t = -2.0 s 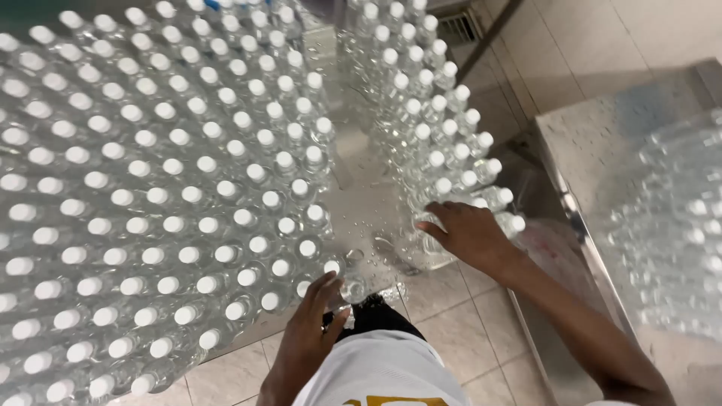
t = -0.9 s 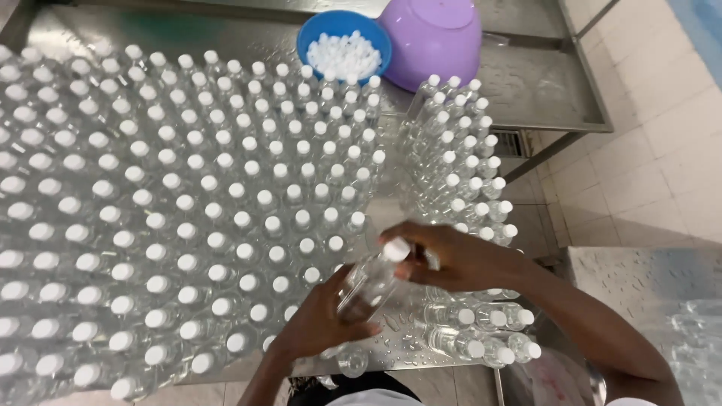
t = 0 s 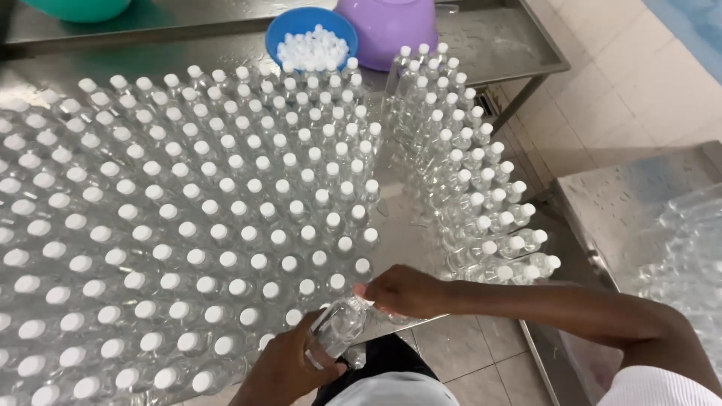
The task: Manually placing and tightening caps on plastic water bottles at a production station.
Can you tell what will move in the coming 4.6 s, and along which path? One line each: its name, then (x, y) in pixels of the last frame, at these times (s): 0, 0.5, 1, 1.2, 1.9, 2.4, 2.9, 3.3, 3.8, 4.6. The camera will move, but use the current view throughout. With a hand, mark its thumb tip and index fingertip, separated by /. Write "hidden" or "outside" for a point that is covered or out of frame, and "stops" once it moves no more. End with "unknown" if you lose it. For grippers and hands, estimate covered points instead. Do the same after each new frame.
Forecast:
clear bottle with white cap: (340, 327) (385, 304) (391, 211) (403, 153) (379, 79) (382, 78) stops
clear bottle with white cap: (351, 74) (351, 74) (351, 74) (351, 74) (351, 74) (351, 74) (359, 42) (371, 186) (324, 320) (312, 323)
left hand: (341, 371)/(329, 309) (382, 329)/(389, 304) (389, 210)/(405, 180) (382, 157)/(406, 128) unknown
right hand: (357, 291)/(391, 307) (411, 268)/(423, 272) (414, 195)/(433, 209) (426, 120)/(420, 130) (371, 65)/(378, 61) (361, 56)/(365, 52) (353, 31)/(357, 18) (370, 132)/(365, 129) (357, 234)/(348, 233) (318, 253)/(301, 248)

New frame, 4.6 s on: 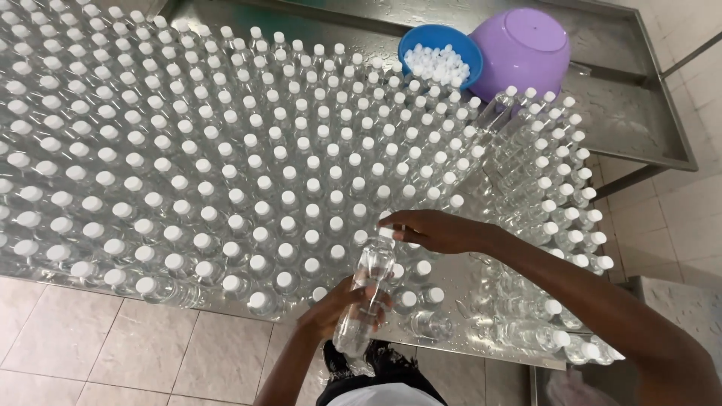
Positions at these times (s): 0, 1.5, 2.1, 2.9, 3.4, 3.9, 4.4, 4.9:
clear bottle with white cap: (365, 295) (419, 288) (414, 306) (465, 223) (513, 117) (503, 118) stops
clear bottle with white cap: (469, 111) (469, 111) (469, 111) (469, 111) (469, 111) (469, 111) (475, 123) (485, 170)
left hand: (375, 292)/(386, 282) (409, 307)/(414, 262) (430, 332)/(431, 282) (458, 234)/(483, 193) (438, 214)/(420, 169) unknown
right hand: (397, 236)/(380, 226) (446, 248)/(467, 278) (458, 268)/(478, 277) (517, 201)/(502, 207) (521, 102)/(531, 95) (493, 108)/(502, 91) (470, 112)/(473, 107) (512, 141)/(504, 129)

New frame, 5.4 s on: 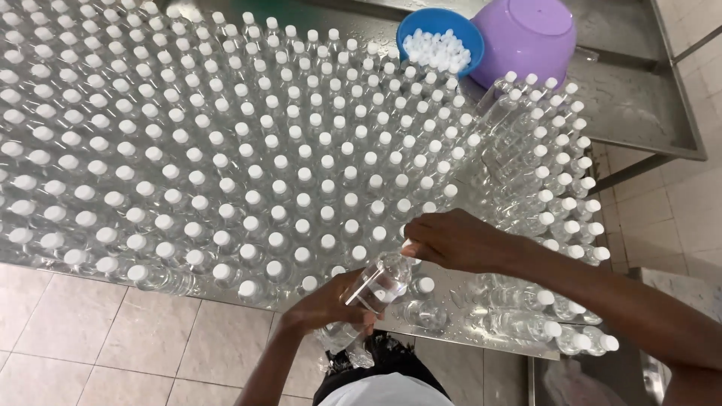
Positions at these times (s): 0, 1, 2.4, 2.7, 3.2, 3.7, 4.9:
clear bottle with white cap: (370, 295) (396, 302) (524, 154) (526, 120) (503, 126) (506, 119) (506, 119)
clear bottle with white cap: (467, 155) (467, 155) (467, 155) (467, 155) (467, 155) (468, 156) (356, 249)
left hand: (372, 316)/(389, 290) (383, 336)/(393, 295) (483, 211)/(484, 146) (383, 238)/(368, 204) (381, 255)/(371, 226) (394, 252)/(385, 228) (361, 281)/(364, 242)
right hand: (408, 252)/(422, 249) (440, 295)/(430, 270) (551, 135)/(543, 133) (530, 104)/(537, 107) (503, 113)/(513, 109) (465, 147)/(468, 141) (366, 215)/(355, 197)

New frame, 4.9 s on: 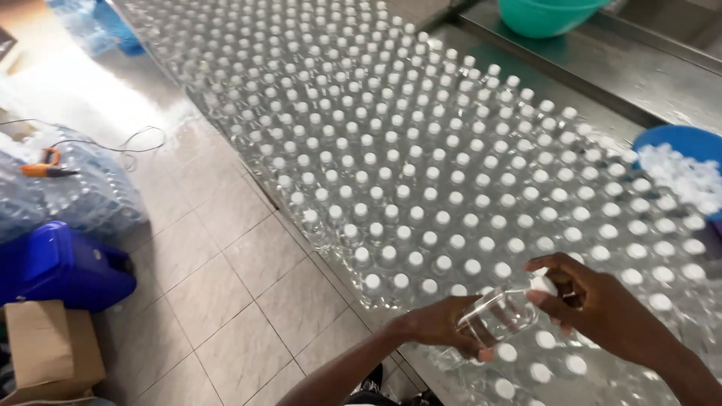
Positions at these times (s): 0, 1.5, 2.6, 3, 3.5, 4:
clear bottle with white cap: (496, 319) (449, 330) (540, 343) (532, 363) (570, 395) (670, 370)
left hand: (484, 352)/(504, 317) (429, 356)/(448, 327) (500, 355)/(519, 312) (502, 391)/(517, 350) outside (640, 349)/(709, 351)
right hand: (531, 297)/(526, 272) (504, 330)/(505, 314) (580, 338)/(585, 322) (595, 364)/(593, 349) (671, 389)/outside outside

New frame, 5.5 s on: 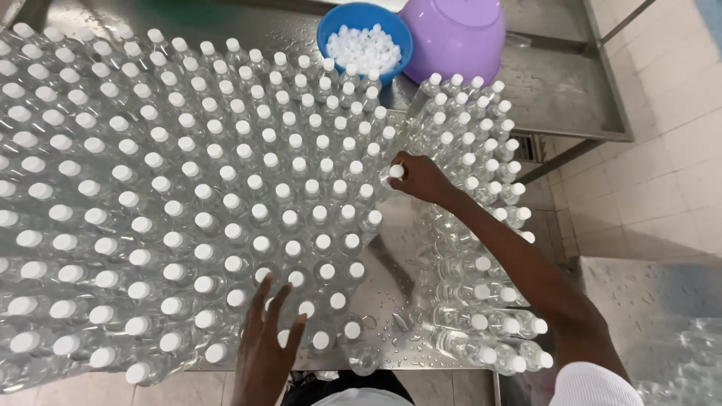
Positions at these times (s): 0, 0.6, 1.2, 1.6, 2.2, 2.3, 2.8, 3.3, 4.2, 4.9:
clear bottle with white cap: (387, 187) (305, 330) outside outside outside outside (436, 380) (426, 353) stops
uncapped clear bottle: (362, 356) (362, 356) (362, 356) (362, 356) (362, 356) (362, 356) (362, 356) (362, 356) (356, 359) outside
left hand: (304, 319)/(289, 284) (324, 358)/(342, 287) outside/(317, 361) outside outside outside/(465, 387) (438, 399)/(446, 355) (433, 367)/(431, 326) (334, 396)/(336, 361) outside
right hand: (389, 182)/(393, 170) (334, 312)/(330, 273) outside/(285, 398) outside outside outside outside/(459, 405) (439, 367)/(433, 351) (336, 367)/(373, 344) outside/(483, 387)

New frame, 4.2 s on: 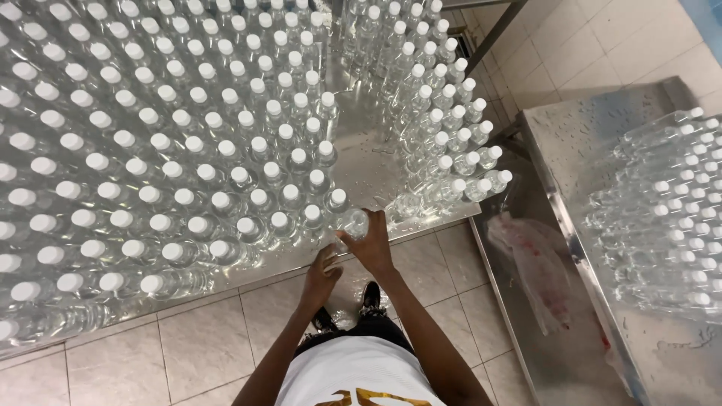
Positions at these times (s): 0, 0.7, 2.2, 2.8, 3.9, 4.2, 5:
clear bottle with white cap: (415, 208) (415, 208) (415, 208) (402, 208) (389, 217) (351, 233) (306, 242)
uncapped clear bottle: (350, 228) (454, 258) (284, 264) (271, 255) hidden hidden hidden
white bottle cap: hidden hidden (426, 230) (414, 199) (405, 181) (367, 178) (330, 199)
left hand: (341, 269)/(334, 243) (453, 281)/(444, 260) (305, 257)/(267, 255) (308, 273)/(276, 280) (419, 238)/(396, 204) (371, 251)/(368, 212) (305, 267)/(309, 222)
right hand: (333, 235)/(359, 207) (431, 231)/(459, 204) (420, 236)/(419, 217) (404, 205)/(406, 189) (437, 174)/(419, 158) (381, 175)/(364, 170) (328, 197)/(351, 199)

